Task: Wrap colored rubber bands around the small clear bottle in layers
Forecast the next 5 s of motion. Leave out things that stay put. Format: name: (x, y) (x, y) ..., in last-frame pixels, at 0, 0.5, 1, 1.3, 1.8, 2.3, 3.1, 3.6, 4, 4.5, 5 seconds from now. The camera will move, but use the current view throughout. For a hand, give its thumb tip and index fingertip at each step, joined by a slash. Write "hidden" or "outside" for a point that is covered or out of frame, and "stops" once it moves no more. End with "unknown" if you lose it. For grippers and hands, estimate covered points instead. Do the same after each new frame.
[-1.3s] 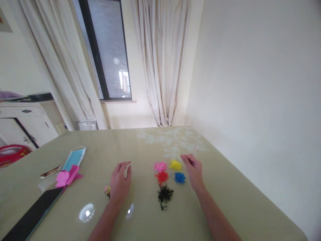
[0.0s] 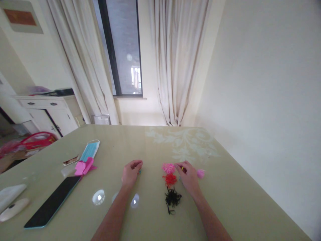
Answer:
black rubber band: hidden (147, 164) (172, 171) (177, 171) (170, 192) hidden hidden hidden hidden hidden hidden
black rubber band: hidden hidden hidden hidden hidden hidden (162, 178) (167, 179) (171, 187) stops
left hand: (141, 162)/(142, 162) (146, 164)/(146, 165) (150, 168)/(150, 167) (136, 168)/(138, 169) (137, 166)/(138, 168) (138, 167)/(139, 167) (163, 178)/(159, 177) (165, 181)/(165, 180) (161, 191)/(172, 193) (164, 191)/(171, 195) (163, 194)/(173, 198)
right hand: (175, 163)/(174, 167) (168, 169)/(166, 172) (172, 167)/(171, 172) (179, 169)/(178, 173) (172, 194)/(170, 195) (170, 185)/(170, 186) (162, 180)/(163, 179) (169, 179)/(169, 180) (177, 187)/(175, 188) (175, 182)/(175, 186) (175, 187)/(174, 188)

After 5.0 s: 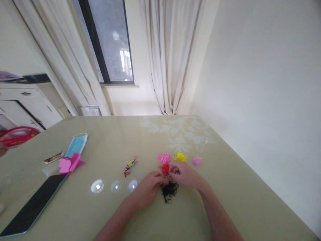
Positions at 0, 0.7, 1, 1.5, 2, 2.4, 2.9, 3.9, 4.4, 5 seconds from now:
black rubber band: hidden hidden hidden hidden (140, 157) (160, 169) (163, 169) (169, 182) hidden hidden
yellow rubber band: hidden hidden hidden hidden hidden hidden hidden hidden (142, 160) (166, 163)
left hand: (160, 183)/(170, 186) (156, 182)/(169, 178) (157, 178)/(168, 178) (132, 159)/(132, 160) (140, 158)/(141, 159) (160, 171)/(161, 171) (155, 166)/(157, 168) (135, 158)/(135, 160) (141, 161)/(142, 160) (156, 170)/(156, 166)
right hand: (172, 175)/(170, 177) (170, 174)/(169, 176) (171, 171)/(171, 174) (169, 185)/(168, 187) (164, 172)/(164, 174) (161, 170)/(159, 169) (164, 169)/(164, 169) (171, 187)/(169, 183) (159, 174)/(161, 175) (166, 163)/(167, 165)

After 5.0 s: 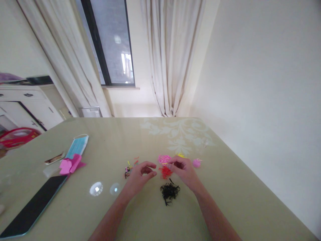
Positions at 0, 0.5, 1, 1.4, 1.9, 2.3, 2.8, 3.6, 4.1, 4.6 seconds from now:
yellow rubber band: (166, 165) (181, 156) hidden hidden hidden hidden hidden hidden hidden hidden
yellow rubber band: hidden hidden (159, 169) (182, 155) (180, 155) (176, 158) hidden hidden hidden hidden
yellow rubber band: hidden hidden hidden hidden hidden hidden (140, 158) (167, 161) (180, 155) (180, 157)
left hand: (156, 172)/(156, 168) (155, 169)/(154, 170) (159, 170)/(157, 170) (125, 160)/(130, 158) (127, 161)/(129, 163) (126, 161)/(126, 163) (137, 157)/(137, 160) (143, 161)/(143, 160) (135, 163)/(136, 164) (136, 159)/(137, 161)
right hand: (166, 164)/(167, 167) (184, 156)/(182, 157) (159, 170)/(160, 171) (183, 153)/(182, 156) (182, 155)/(180, 157) (178, 156)/(176, 158) (167, 162)/(165, 164) (169, 162)/(169, 164) (181, 155)/(180, 156) (181, 157)/(180, 157)

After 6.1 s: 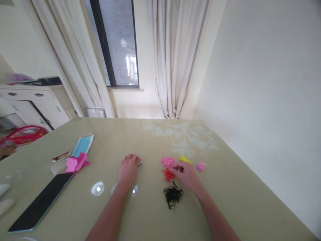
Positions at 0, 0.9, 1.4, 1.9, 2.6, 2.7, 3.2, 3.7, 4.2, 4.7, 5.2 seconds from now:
red rubber band: hidden (162, 171) (164, 173) (175, 163) (168, 169) hidden hidden hidden hidden hidden hidden
pink rubber band: hidden hidden hidden hidden hidden hidden (162, 172) (174, 161) (170, 165) hidden hidden
left hand: (139, 158)/(139, 161) (161, 171)/(161, 174) (163, 174)/(164, 176) (137, 165)/(139, 166) (140, 163)/(141, 164) (139, 162)/(141, 163) (162, 174)/(163, 175) (134, 167)/(133, 169) (134, 168)/(133, 170) (143, 161)/(142, 163) (158, 170)/(159, 170)
right hand: (172, 169)/(171, 171) (164, 173)/(163, 173) (164, 172)/(165, 176) (177, 162)/(177, 164) (171, 168)/(169, 171) (170, 168)/(169, 172) (163, 172)/(163, 174) (176, 161)/(175, 165) (172, 166)/(171, 170) (169, 167)/(168, 171) (168, 168)/(168, 171)

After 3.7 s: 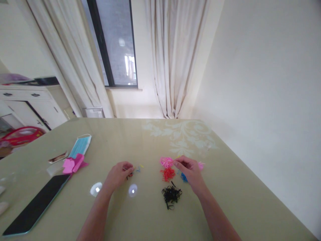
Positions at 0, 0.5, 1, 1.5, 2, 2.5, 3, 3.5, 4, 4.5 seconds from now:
yellow rubber band: hidden hidden hidden (161, 169) (185, 157) hidden hidden hidden hidden hidden
yellow rubber band: (142, 166) (142, 166) (142, 166) (145, 165) (148, 164) (151, 163) (161, 169) (182, 157) (181, 160) hidden
blue rubber band: (138, 171) (138, 171) (138, 171) hidden hidden hidden hidden hidden (147, 163) (160, 170)
left hand: (133, 167)/(132, 169) (133, 168)/(132, 170) (141, 161)/(141, 163) (157, 170)/(157, 170) (141, 167)/(143, 168) (150, 163)/(151, 165) (158, 170)/(160, 171) (138, 172)/(139, 173) (146, 165)/(148, 163) (158, 171)/(160, 170)
right hand: (175, 161)/(174, 165) (170, 166)/(169, 170) (168, 166)/(167, 171) (167, 168)/(167, 171) (185, 156)/(185, 158) (171, 162)/(169, 164) (164, 168)/(164, 172) (184, 156)/(183, 159) (181, 158)/(180, 160) (163, 170)/(164, 173)

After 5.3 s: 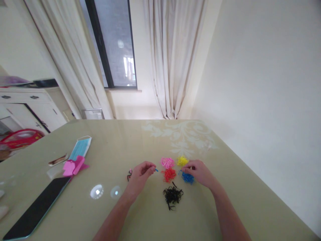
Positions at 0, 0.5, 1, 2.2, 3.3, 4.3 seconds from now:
blue rubber band: (156, 170) (165, 173) (185, 167) hidden hidden hidden
pink rubber band: hidden (130, 172) hidden (160, 171) (171, 158) hidden
black rubber band: hidden hidden hidden (131, 170) hidden (155, 175)
left hand: (156, 167)/(156, 169) (159, 171)/(161, 172) (131, 169)/(131, 172) (158, 172)/(158, 170) (132, 167)/(134, 168) (155, 172)/(155, 169)
right hand: (181, 168)/(182, 173) (167, 172)/(168, 177) (184, 165)/(186, 167) (163, 175)/(162, 172) (172, 159)/(169, 160) (159, 173)/(159, 170)

